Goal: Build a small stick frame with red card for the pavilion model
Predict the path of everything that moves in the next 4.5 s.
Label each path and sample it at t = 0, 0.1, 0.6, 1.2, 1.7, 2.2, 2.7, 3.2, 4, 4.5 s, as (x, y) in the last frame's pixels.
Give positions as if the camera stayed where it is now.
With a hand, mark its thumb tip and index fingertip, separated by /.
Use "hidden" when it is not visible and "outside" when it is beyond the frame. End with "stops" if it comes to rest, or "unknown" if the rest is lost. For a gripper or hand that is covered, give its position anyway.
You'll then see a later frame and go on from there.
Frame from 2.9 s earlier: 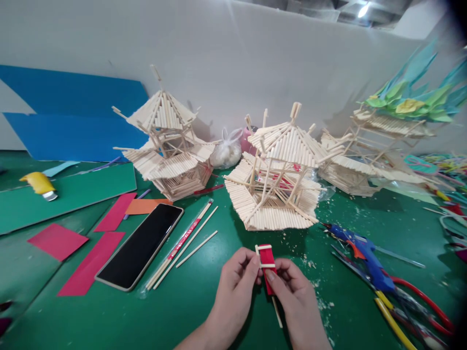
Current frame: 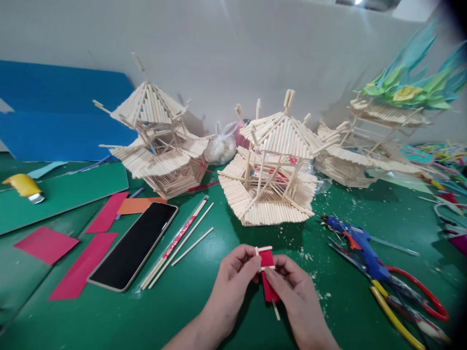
small wooden stick frame: (263, 259) (264, 260) (265, 260) (268, 276) (268, 269) (268, 268) (270, 265) stops
narrow red card strip: (269, 274) (269, 276) (272, 276) (278, 270) (279, 263) (280, 260) stops
left hand: (260, 254)/(263, 262) (260, 253)/(264, 261) (260, 251)/(266, 258) (271, 265)/(269, 283) (272, 264)/(269, 282) (271, 263)/(271, 282) (286, 284)/(280, 285) (288, 289)/(282, 288) (279, 268)/(281, 285) (279, 268)/(283, 292)
right hand: (266, 267)/(262, 270) (265, 269)/(262, 272) (267, 267)/(263, 273) (290, 274)/(276, 271) (292, 268)/(278, 262) (277, 263)/(273, 270) (279, 258)/(277, 266) (280, 257)/(279, 265) (279, 263)/(278, 273) (282, 255)/(282, 267)

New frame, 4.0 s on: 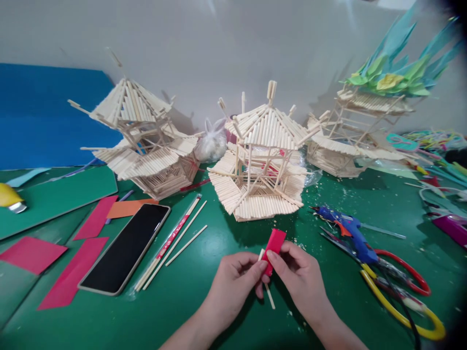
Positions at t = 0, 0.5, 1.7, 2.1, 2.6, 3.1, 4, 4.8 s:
narrow red card strip: (273, 252) (274, 252) (265, 247) (265, 247) (273, 254) (276, 251) (275, 250) (287, 266)
left hand: (270, 260)/(273, 276) (270, 260)/(275, 282) (263, 254)/(269, 278) (262, 254)/(267, 278) (269, 258)/(273, 283) (279, 273)/(273, 289) (271, 263)/(271, 275) (257, 265)/(268, 258)
right hand: (270, 255)/(270, 264) (273, 247)/(273, 259) (271, 269)/(265, 269) (270, 270)/(268, 276) (276, 256)/(274, 253) (276, 251)/(276, 262) (277, 262)/(274, 257) (333, 254)/(326, 239)

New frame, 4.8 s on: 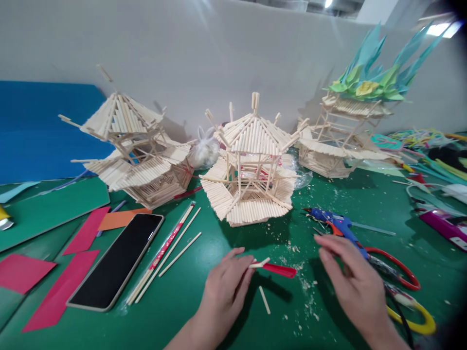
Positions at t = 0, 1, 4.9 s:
blue hot glue gun: (339, 225) (354, 234) hidden
right hand: (323, 255)/(316, 241) (369, 260)/(357, 255) unknown

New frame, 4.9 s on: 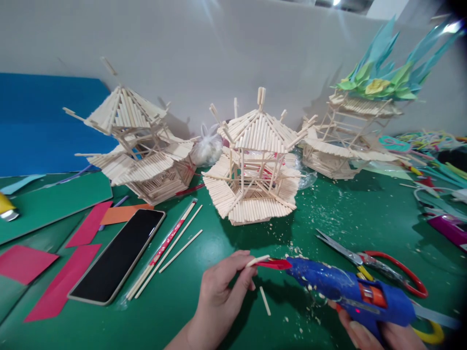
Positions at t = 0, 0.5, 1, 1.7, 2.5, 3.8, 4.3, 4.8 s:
small wooden stick frame: (258, 261) (253, 259) (252, 257) (261, 266) (260, 261) (253, 267) (246, 263) (245, 264)
narrow red card strip: (274, 263) (268, 257) (260, 250) (272, 259) (270, 253) (261, 261) (254, 253) (252, 255)
blue hot glue gun: hidden hidden (361, 224) (359, 233) stops
left hand: (252, 270)/(260, 264) (254, 266)/(260, 267) (257, 261)/(259, 277) (267, 272)/(265, 287) (272, 278)/(268, 264) (259, 262)/(257, 273) (248, 254)/(247, 266) (253, 261)/(248, 273)

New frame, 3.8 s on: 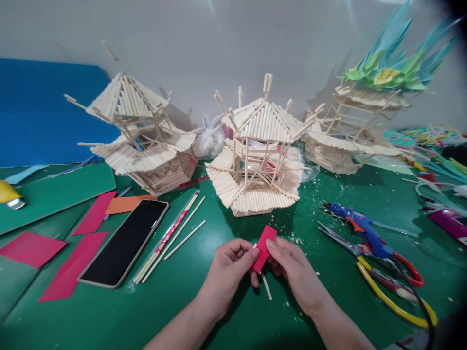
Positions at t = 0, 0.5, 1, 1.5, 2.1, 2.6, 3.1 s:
small wooden stick frame: (256, 254) (249, 250) (248, 251) (244, 258) (245, 258) (247, 259) (257, 257)
narrow red card strip: (264, 248) (257, 241) (255, 243) (252, 244) (252, 245) (254, 247) (258, 248)
left hand: (261, 249)/(260, 259) (251, 242)/(250, 253) (256, 249)/(251, 259) (251, 240)/(251, 256) (250, 238)/(251, 257) (254, 241)/(252, 257) (259, 244)/(259, 260)
right hand: (268, 240)/(269, 262) (250, 261)/(254, 270) (254, 264)/(256, 272) (254, 262)/(257, 271) (254, 263)/(256, 271) (272, 249)/(273, 270) (417, 234)/(433, 221)

